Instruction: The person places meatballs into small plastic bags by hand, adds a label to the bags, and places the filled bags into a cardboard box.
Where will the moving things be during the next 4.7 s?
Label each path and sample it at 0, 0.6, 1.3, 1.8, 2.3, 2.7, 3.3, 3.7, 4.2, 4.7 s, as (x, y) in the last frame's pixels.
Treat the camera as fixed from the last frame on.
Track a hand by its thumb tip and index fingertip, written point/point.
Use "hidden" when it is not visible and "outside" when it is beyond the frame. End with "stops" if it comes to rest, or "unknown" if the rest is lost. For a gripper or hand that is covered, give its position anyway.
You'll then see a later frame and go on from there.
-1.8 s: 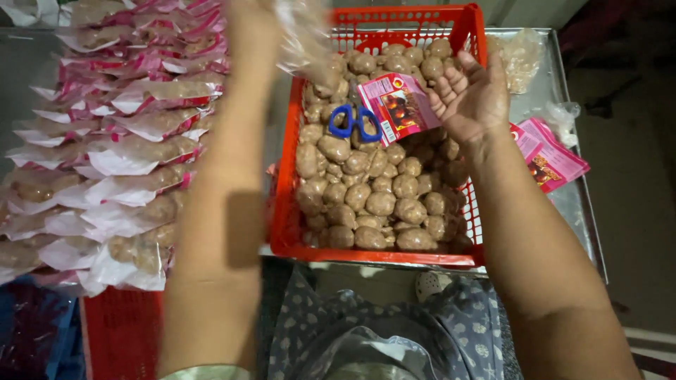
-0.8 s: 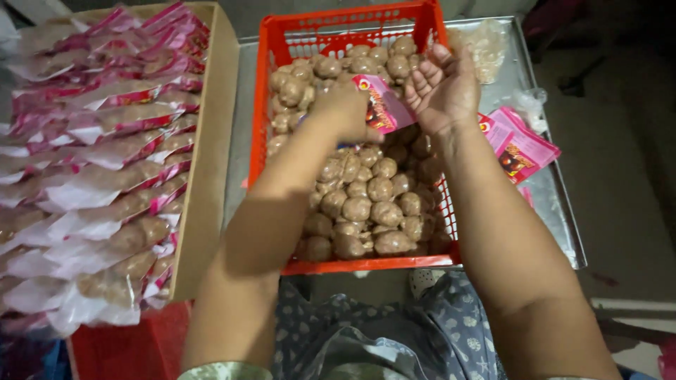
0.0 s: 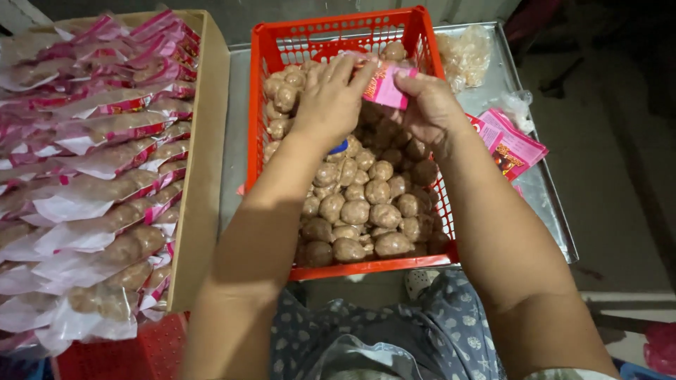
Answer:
small plastic bag with pink label: (382, 82) (392, 80) (380, 81) (419, 64) (382, 76) (360, 91) (427, 68) (429, 70) stops
small pink plastic bag with white back: hidden hidden (372, 98) (333, 58) (327, 87) stops
string of brown meatballs: hidden hidden hidden hidden hidden hidden hidden hidden (383, 145) (356, 85)
left hand: (349, 98)/(374, 59) (377, 92)/(378, 96) (359, 83)/(362, 92) (314, 66)/(317, 81) (381, 102)/(376, 72) (341, 78)/(350, 84) (374, 78)/(376, 76) (399, 127)/(400, 114) (397, 133)/(387, 139) (348, 62)/(351, 66)
right hand: (394, 75)/(388, 74) (380, 79)/(378, 89) (400, 70)/(396, 76) (441, 65)/(442, 53) (404, 82)/(400, 54) (382, 91)/(374, 79) (469, 54)/(463, 34) (473, 50)/(470, 32) (473, 45)/(474, 31) (472, 44)/(466, 36)

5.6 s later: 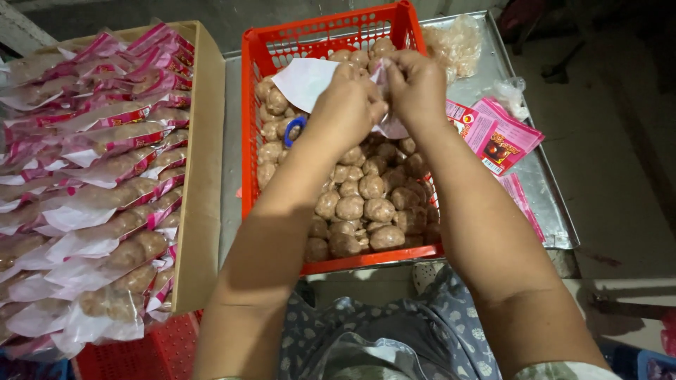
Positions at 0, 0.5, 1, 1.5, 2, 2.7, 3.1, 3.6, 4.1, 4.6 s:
small plastic bag with pink label: (387, 100) (390, 111) (403, 84) (406, 80) (380, 68) (368, 67) (370, 72) (369, 75) (376, 64) (378, 59)
string of brown meatballs: (370, 106) (369, 119) (385, 101) (384, 99) (376, 86) (366, 68) (366, 78) (363, 78) (371, 71) (378, 67)
left hand: (387, 108)/(380, 115) (373, 106)/(372, 84) (385, 129)/(374, 86) (388, 113)/(393, 100) (361, 102)/(374, 73) (358, 74)/(356, 71) (354, 82)/(362, 87) (335, 78)/(346, 48) (359, 68)/(355, 76) (351, 58)/(334, 30)
right hand: (386, 62)/(380, 67) (378, 74)/(376, 84) (414, 50)/(415, 48) (425, 49)/(421, 55) (371, 71)/(362, 66) (359, 89)/(370, 65) (363, 76)/(367, 63) (371, 73)/(365, 66) (385, 54)/(367, 49) (375, 71)/(373, 50)

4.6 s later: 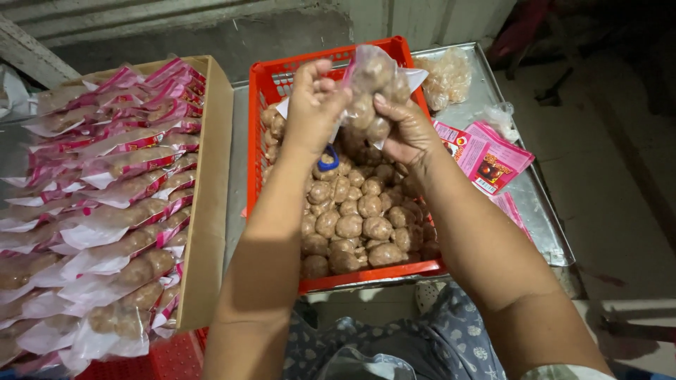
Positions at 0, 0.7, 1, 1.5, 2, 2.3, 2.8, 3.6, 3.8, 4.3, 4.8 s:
small plastic bag with pink label: (373, 93) (339, 104) (323, 101) (347, 103) (335, 111) (332, 120) (358, 95) (335, 118) (331, 114) (288, 119) (153, 128)
string of brown meatballs: (373, 99) (343, 109) (327, 106) (355, 108) (345, 115) (341, 124) (365, 101) (338, 127) (335, 123) (290, 122) (155, 129)
left hand: (347, 92)/(332, 68) (316, 77)/(328, 78) (312, 71)/(315, 83) (313, 87)/(313, 86) (322, 90)/(326, 85) (329, 99)/(332, 93) (350, 124)/(348, 109) (355, 84)/(330, 87) (354, 86)/(346, 88) (286, 105)/(283, 96) (105, 120)/(119, 122)
right hand: (370, 103)/(368, 84) (410, 72)/(347, 80) (391, 81)/(340, 96) (374, 92)/(359, 84) (374, 94)/(359, 84) (365, 103)/(353, 95) (395, 79)/(375, 81) (360, 107)/(356, 89) (362, 106)/(360, 90) (384, 83)/(386, 91) (378, 101)/(380, 97)

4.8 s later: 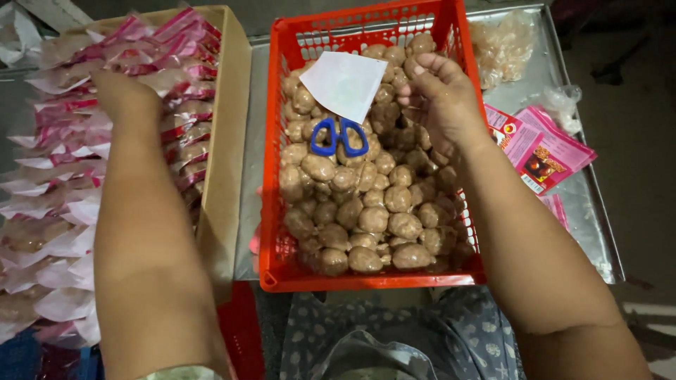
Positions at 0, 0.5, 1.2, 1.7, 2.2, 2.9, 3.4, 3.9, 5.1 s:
small pink plastic bag with white back: (344, 83) (349, 79) (395, 117) (424, 70) (394, 91) (433, 104) (433, 100) (423, 64) (392, 139)
string of brown meatballs: hidden hidden (400, 203) (400, 203) (400, 203) (413, 218) (423, 216) (400, 111) (361, 75)
left hand: (106, 69)/(122, 72) (326, 67)/(298, 73) (400, 113)/(392, 103) (414, 110)/(408, 110) (390, 77)/(387, 84) (402, 223)/(409, 221) (412, 219)/(410, 222) (388, 113)/(405, 93) (334, 85)/(345, 57)
right hand: (412, 68)/(416, 63) (419, 65)/(422, 60) (406, 75)/(406, 71) (418, 83)/(447, 60) (416, 57)/(417, 79) (455, 74)/(452, 66) (453, 55)/(456, 69) (442, 50)/(432, 43) (366, 92)/(371, 82)

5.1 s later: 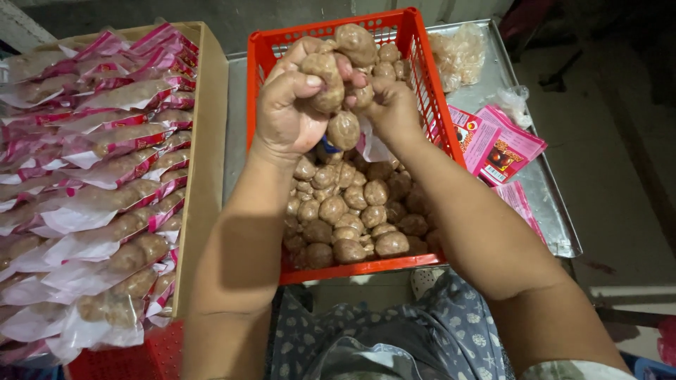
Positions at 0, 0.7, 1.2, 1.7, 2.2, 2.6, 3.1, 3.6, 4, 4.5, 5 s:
small pink plastic bag with white back: (372, 137) (371, 132) (391, 73) (382, 83) (360, 83) (358, 80) (369, 77) (360, 84) (364, 80) (365, 71) (357, 84)
string of brown meatballs: (340, 82) (354, 102) (361, 108) (365, 99) (363, 87) (361, 83) (372, 76) (370, 89) (370, 88) (366, 81) (357, 94)
left hand: (317, 88)/(326, 63) (348, 104)/(361, 90) (366, 119)/(372, 109) (361, 107)/(364, 91) (353, 89)/(351, 61) (360, 91)/(346, 59) (352, 90)/(343, 52) (332, 108)/(347, 84) (327, 89)/(330, 89) (343, 85)/(334, 96) (345, 69)/(328, 57)
right hand: (345, 100)/(349, 91) (372, 71)/(371, 78) (366, 78)/(360, 80) (359, 78)/(369, 101) (423, 47)/(422, 31) (348, 112)/(354, 86) (362, 87)/(374, 77) (373, 82)/(367, 79) (379, 72)/(367, 80) (388, 60)/(366, 71) (372, 76)/(365, 68)

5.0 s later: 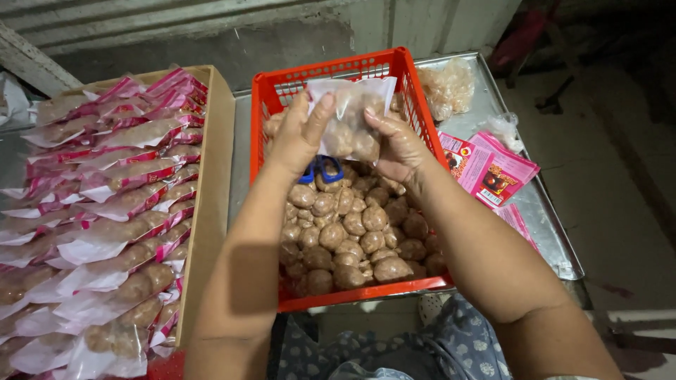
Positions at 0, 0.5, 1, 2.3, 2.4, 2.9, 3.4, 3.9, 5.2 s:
small pink plastic bag with white back: (351, 117) (350, 124) (300, 113) (362, 105) (364, 107) (355, 121) (359, 126) (282, 90) hidden
string of brown meatballs: (353, 126) (354, 131) (306, 117) (368, 114) (369, 114) (359, 125) (361, 136) (285, 100) hidden
left hand: (338, 106)/(323, 94) (342, 111)/(333, 111) (298, 95)/(294, 89) (335, 119)/(313, 98) (334, 123)/(321, 111) (353, 104)/(329, 105) (349, 104)/(353, 107) (266, 78)/(267, 82) (354, 142)/(359, 131)
right hand: (364, 110)/(358, 103) (366, 102)/(346, 110) (394, 86)/(356, 106) (376, 101)/(370, 98) (377, 99)/(369, 97) (389, 93)/(352, 98) (370, 105)/(344, 109) (396, 92)/(381, 106) (376, 99)/(377, 99)

